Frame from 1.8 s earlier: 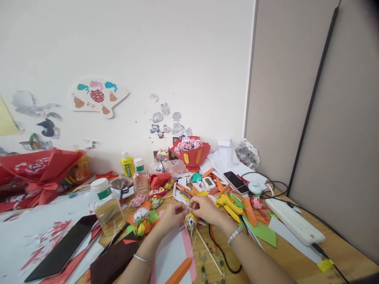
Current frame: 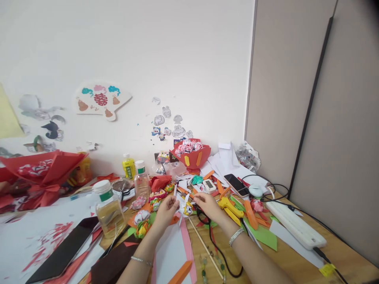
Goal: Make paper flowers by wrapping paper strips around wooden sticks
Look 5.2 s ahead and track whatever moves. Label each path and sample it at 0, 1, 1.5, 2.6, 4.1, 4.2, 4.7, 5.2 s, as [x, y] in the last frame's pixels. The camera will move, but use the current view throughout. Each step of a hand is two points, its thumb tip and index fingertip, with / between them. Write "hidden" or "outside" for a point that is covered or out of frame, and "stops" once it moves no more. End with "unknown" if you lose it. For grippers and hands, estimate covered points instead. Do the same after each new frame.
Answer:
yellow and white paper flower: [187, 208] [193, 211] [191, 213] [191, 228] [190, 227] stops
left hand: [182, 200]/[177, 204] [189, 209]/[189, 204] [187, 209]/[188, 207] [191, 213]/[186, 217] [189, 213]/[186, 217] stops
right hand: [194, 199]/[191, 198] [192, 205]/[191, 202] [189, 208]/[192, 207] [191, 219]/[192, 215] [189, 216]/[188, 216] [189, 216]/[187, 216] [195, 218]/[185, 219] [196, 216]/[182, 222]

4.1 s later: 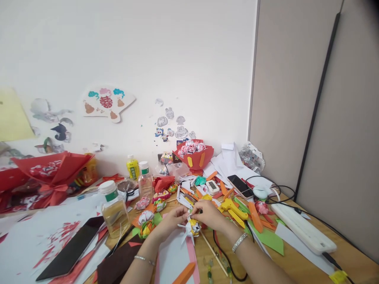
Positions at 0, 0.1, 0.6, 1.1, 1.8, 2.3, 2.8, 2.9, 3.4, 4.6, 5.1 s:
yellow and white paper flower: [193, 228] [193, 227] [193, 230] [192, 227] [192, 216] [193, 218] [193, 212] [193, 212] [192, 213] [192, 228] [194, 228]
left hand: [192, 214]/[189, 218] [192, 213]/[189, 218] [194, 214]/[190, 219] [192, 212]/[188, 218] [189, 206]/[189, 208] [191, 208]/[193, 207] [192, 207]/[193, 204] [193, 207]/[194, 203] [191, 208]/[191, 206] [194, 212]/[190, 217] [195, 217]/[188, 219]
right hand: [192, 217]/[192, 217] [192, 217]/[191, 217] [199, 219]/[188, 220] [199, 217]/[186, 223] [193, 208]/[192, 206] [193, 209]/[192, 207] [194, 206]/[195, 207] [194, 206]/[195, 207] [192, 209]/[192, 208] [191, 219]/[193, 216] [193, 220]/[195, 216]

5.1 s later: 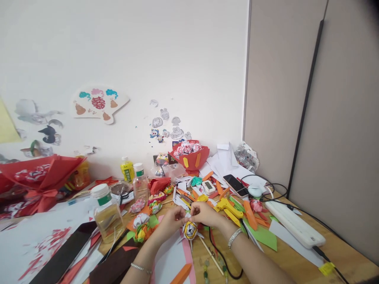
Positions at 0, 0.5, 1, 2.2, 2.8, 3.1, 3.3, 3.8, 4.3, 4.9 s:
yellow and white paper flower: [190, 230] [190, 229] [188, 227] [187, 222] [187, 222] [186, 223] [186, 224] [185, 213] [184, 210] [180, 216]
left hand: [191, 218]/[184, 220] [185, 220]/[185, 223] [187, 211]/[186, 216] [188, 208]/[184, 213] [186, 208]/[184, 212] [185, 207]/[182, 213] [186, 208]/[181, 213] [182, 201]/[179, 206] [180, 199]/[178, 204] [182, 205]/[178, 211]
right hand: [189, 221]/[191, 217] [192, 220]/[190, 218] [191, 217]/[187, 217] [193, 216]/[182, 211] [193, 214]/[181, 215] [192, 213]/[180, 216] [192, 214]/[180, 219] [191, 204]/[183, 203] [184, 216]/[181, 202] [185, 221]/[177, 209]

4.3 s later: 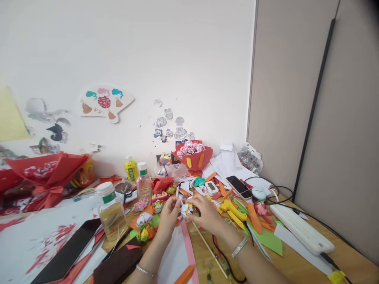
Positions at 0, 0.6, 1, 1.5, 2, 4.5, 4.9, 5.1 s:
long wooden stick: [210, 249] [210, 249] [210, 249] [210, 249] [210, 249] [200, 199] [199, 207] [199, 207]
right hand: [188, 216]/[184, 202] [188, 222]/[180, 209] [190, 223]/[182, 211] [184, 222]/[183, 200] [189, 215]/[186, 200] [199, 196]/[194, 193] [192, 206]/[188, 203] [191, 205]/[187, 204]

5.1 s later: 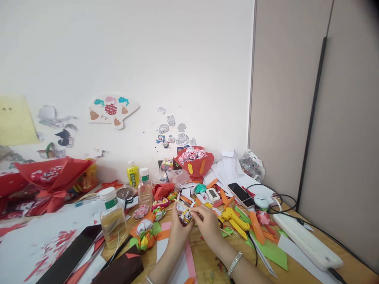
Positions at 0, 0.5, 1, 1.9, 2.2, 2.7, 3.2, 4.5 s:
left hand: [192, 216]/[179, 199] [192, 219]/[185, 205] [192, 221]/[185, 205] [191, 223]/[186, 206] [191, 221]/[186, 206] [190, 220]/[183, 206] [190, 219]/[183, 207] [191, 220]/[185, 204]
right hand: [193, 212]/[189, 211] [194, 212]/[190, 213] [196, 213]/[193, 214] [198, 215]/[194, 218] [195, 214]/[193, 217] [196, 215]/[191, 217] [193, 215]/[191, 216] [195, 210]/[194, 212]

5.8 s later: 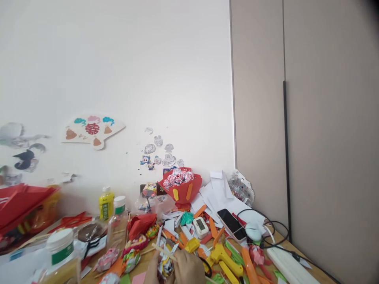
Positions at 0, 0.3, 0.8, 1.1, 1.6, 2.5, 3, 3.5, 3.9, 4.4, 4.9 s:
yellow and white paper flower: [166, 267] [164, 267] [163, 266] [167, 263] [166, 254] [168, 258] [170, 261] stops
long wooden stick: [184, 263] [185, 265] [182, 269] [192, 261] [192, 258] [192, 256] [193, 256] [195, 256] [195, 258] [195, 262] [195, 264]
left hand: [172, 267]/[167, 250] [173, 267]/[169, 254] [172, 265]/[167, 247] [172, 266]/[169, 248] [172, 259]/[166, 244] [174, 265]/[166, 244] [175, 267]/[169, 248] [173, 271]/[169, 249] stops
right hand: [176, 252]/[175, 261] [180, 256]/[174, 262] [179, 265]/[171, 252] [182, 256]/[176, 243] [184, 253]/[181, 254] [182, 247]/[180, 251] [179, 249]/[179, 254] [180, 248]/[180, 255] [182, 249]/[180, 255] [179, 251]/[179, 258] [180, 253]/[178, 258]

